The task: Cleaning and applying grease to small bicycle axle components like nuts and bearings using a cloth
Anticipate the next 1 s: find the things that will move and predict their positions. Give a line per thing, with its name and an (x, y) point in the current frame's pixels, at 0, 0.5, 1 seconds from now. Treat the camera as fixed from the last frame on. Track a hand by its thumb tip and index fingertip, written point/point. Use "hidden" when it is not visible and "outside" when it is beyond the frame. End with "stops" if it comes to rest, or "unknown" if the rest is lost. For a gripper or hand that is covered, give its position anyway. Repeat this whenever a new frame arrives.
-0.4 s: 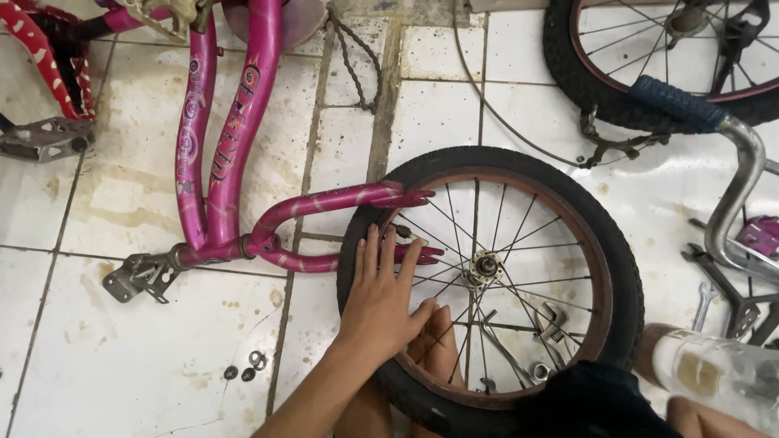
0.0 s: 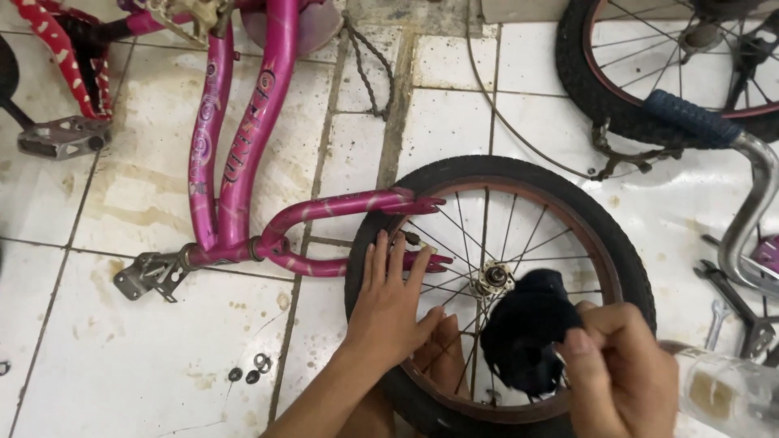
dark cloth: (529, 332) (477, 282) (478, 280)
right hand: (574, 345)/(577, 356) (492, 269)/(494, 237) (481, 276)/(487, 255)

